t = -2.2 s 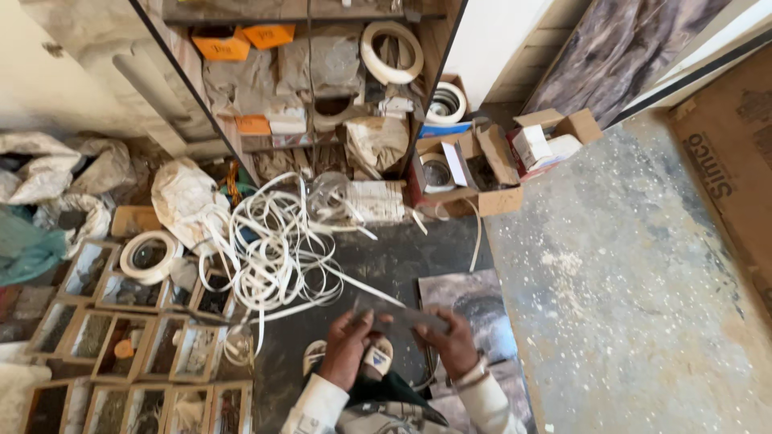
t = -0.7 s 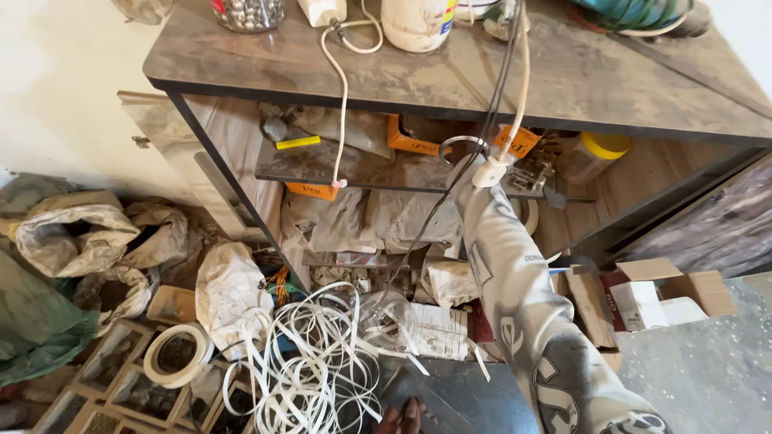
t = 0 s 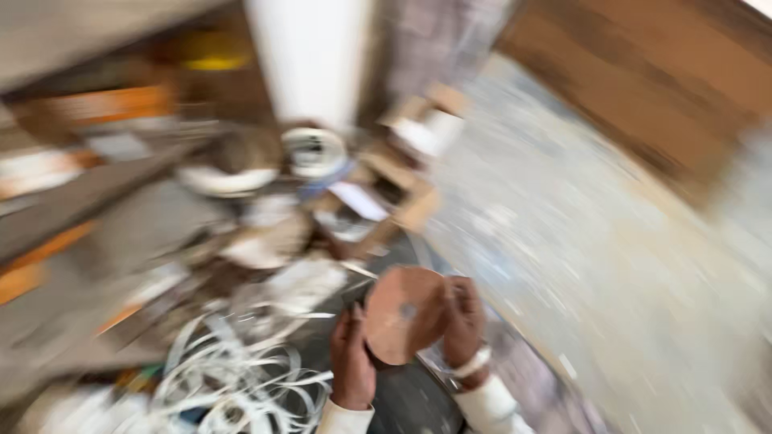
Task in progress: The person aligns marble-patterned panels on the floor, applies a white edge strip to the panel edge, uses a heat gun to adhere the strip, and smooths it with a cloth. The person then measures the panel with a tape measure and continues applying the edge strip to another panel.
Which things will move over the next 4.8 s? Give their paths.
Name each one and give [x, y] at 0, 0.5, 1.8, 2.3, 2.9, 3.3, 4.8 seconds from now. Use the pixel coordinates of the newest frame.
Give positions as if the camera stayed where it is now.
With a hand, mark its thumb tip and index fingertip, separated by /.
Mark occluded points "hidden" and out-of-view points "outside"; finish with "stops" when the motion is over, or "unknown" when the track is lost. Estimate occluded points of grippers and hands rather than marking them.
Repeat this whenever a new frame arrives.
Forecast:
round sanding disc: [405, 313] outside outside outside outside outside outside
left hand: [351, 313]/[364, 304] outside outside outside outside outside outside
right hand: [448, 290]/[442, 287] outside outside outside outside outside outside

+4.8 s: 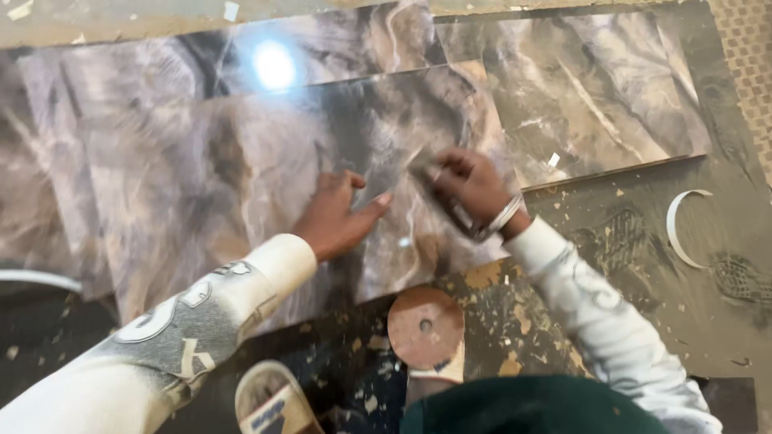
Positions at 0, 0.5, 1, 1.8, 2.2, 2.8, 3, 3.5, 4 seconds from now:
flat slotted metal blade: [444, 197] [498, 81] [494, 92] [521, 52] [504, 60] [357, 82] [321, 73] [238, 72] [136, 71]
thin white edge-band shaving: hidden hidden [288, 92] [288, 92] [288, 92] [294, 99] [263, 96] [128, 114] [54, 116]
left hand: [386, 198]/[359, 185] [402, 149]/[384, 125] [402, 152]/[383, 129] [402, 158]/[384, 133] [404, 157]/[385, 135] [416, 163]/[397, 143] [373, 176]/[366, 171] [230, 184]/[207, 183] [226, 174]/[202, 178]
right hand: [429, 173]/[424, 162] [480, 81]/[490, 65] [482, 92]/[483, 78] [482, 90]/[473, 86] [468, 99]/[464, 100] [313, 117]/[314, 112] [279, 114]/[268, 112] [157, 127]/[143, 126] [62, 120]/[54, 113]

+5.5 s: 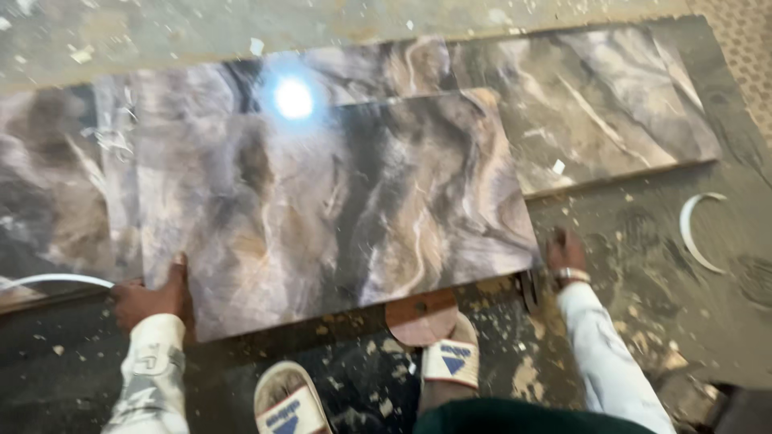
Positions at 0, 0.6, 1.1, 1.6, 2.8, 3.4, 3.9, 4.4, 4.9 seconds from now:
round sanding disc: [421, 313] [421, 313] [421, 313] [421, 313] [466, 312] [735, 266] [698, 173] [665, 128] [605, 129]
marble-patterned panel with white edge: [338, 211] [322, 207] [327, 241] [342, 266] [364, 266] [358, 284] [336, 236] [337, 226] [330, 226]
left hand: [184, 260]/[137, 285] [110, 291]/[150, 324] [89, 315]/[58, 325] [182, 366]/outside [324, 243]/[289, 241] [333, 252]/[293, 242] [331, 202]/[281, 187] [324, 183]/[277, 165] [323, 191]/[282, 171]
right hand: [539, 226]/[540, 217] [563, 178]/[536, 190] [538, 184]/[547, 181] [563, 181]/[543, 174] [485, 298]/[482, 294] outside [651, 102]/[671, 58] [536, 113]/[553, 69] [415, 112]/[444, 82]

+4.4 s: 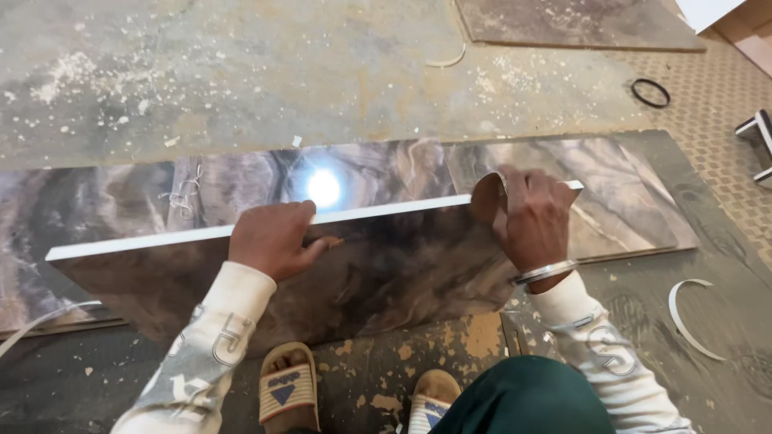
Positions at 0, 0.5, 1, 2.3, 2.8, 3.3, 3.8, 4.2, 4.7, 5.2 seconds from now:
round sanding disc: [507, 197] [465, 194] [587, 168] [519, 180] [597, 168] [378, 202] [331, 212] [117, 217] [255, 222] [326, 201]
marble-patterned panel with white edge: [338, 271] [334, 272] [336, 272] [339, 269] [349, 270] [334, 266] [344, 265] [358, 250] [362, 252] [371, 247]
left hand: [333, 242]/[300, 226] [332, 248]/[303, 231] [328, 256]/[292, 235] [331, 261]/[287, 238] [332, 262]/[290, 238] [276, 249]/[226, 191] [77, 264]/[117, 230] [97, 282]/[127, 243] [113, 275]/[149, 240] [121, 271]/[153, 250]
right hand: [489, 198]/[499, 169] [398, 192]/[420, 175] [514, 171]/[534, 159] [455, 182]/[464, 183] [533, 161]/[541, 164] [327, 227]/[358, 206] [326, 222]/[354, 198] [87, 284]/[88, 214] [261, 210]/[284, 175] [345, 183]/[369, 161]

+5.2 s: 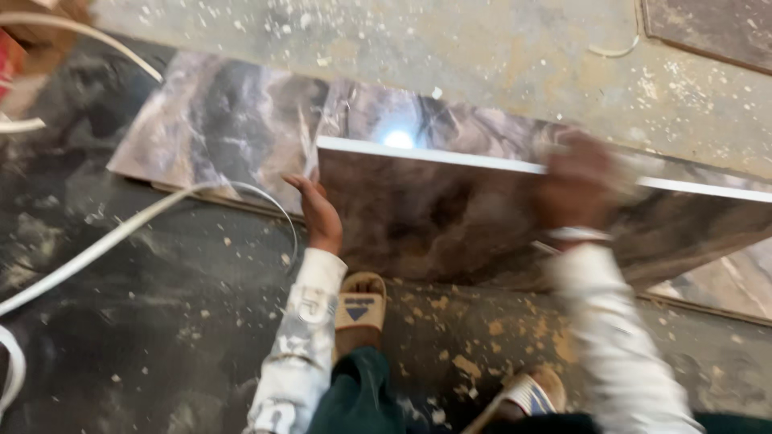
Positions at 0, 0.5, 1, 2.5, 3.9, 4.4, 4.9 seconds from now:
round sanding disc: [591, 163] [374, 153] [413, 150] [693, 209] [733, 211] [600, 191] [575, 216]
marble-patterned panel with white edge: [519, 223] [534, 230] [524, 221] [499, 241] [540, 237] [533, 239] [468, 251]
left hand: [296, 169]/[314, 159] [290, 175]/[327, 148] [298, 172]/[317, 151] [353, 189]/[333, 176] [393, 196]/[364, 176] [391, 189]/[367, 179] [353, 197]/[344, 185]
right hand: [536, 151]/[568, 136] [327, 168]/[347, 150] [359, 149]/[379, 136] [627, 201]/[619, 199] [633, 207]/[644, 187] [530, 178]/[538, 186] [545, 206]/[547, 223]

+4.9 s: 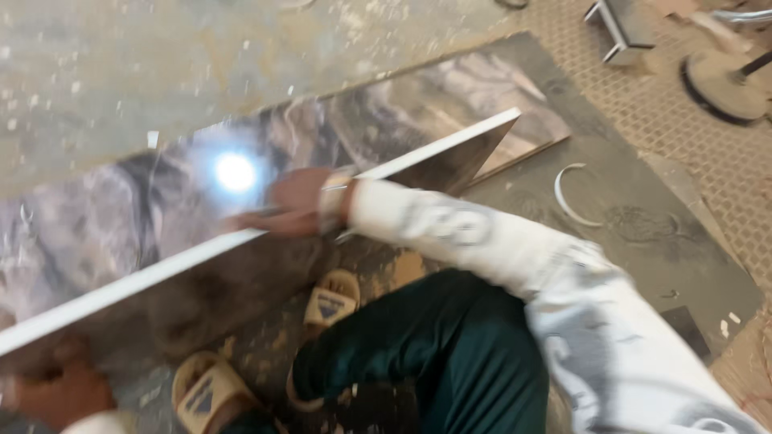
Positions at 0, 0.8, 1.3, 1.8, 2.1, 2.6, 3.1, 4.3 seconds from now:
round sanding disc: [308, 193] [144, 254] [357, 165] [317, 183] [558, 112] [413, 262] stops
marble-patterned panel with white edge: [259, 277] [332, 215] [294, 238] [276, 257] [281, 257] [291, 254] [294, 250] [260, 247]
left hand: [70, 334]/[47, 330] [97, 301]/[66, 306] [104, 313]/[73, 311] [88, 323]/[73, 333] [89, 322]/[68, 330] [91, 331]/[62, 331] [74, 368]/outside outside/[19, 284]
right hand: [262, 212]/[294, 213] [74, 303]/[87, 285] [355, 175]/[346, 159] [285, 207]/[297, 199] [521, 96]/[531, 128] [502, 151]/[484, 146] [528, 117]/[503, 115] [406, 144]/[403, 134]

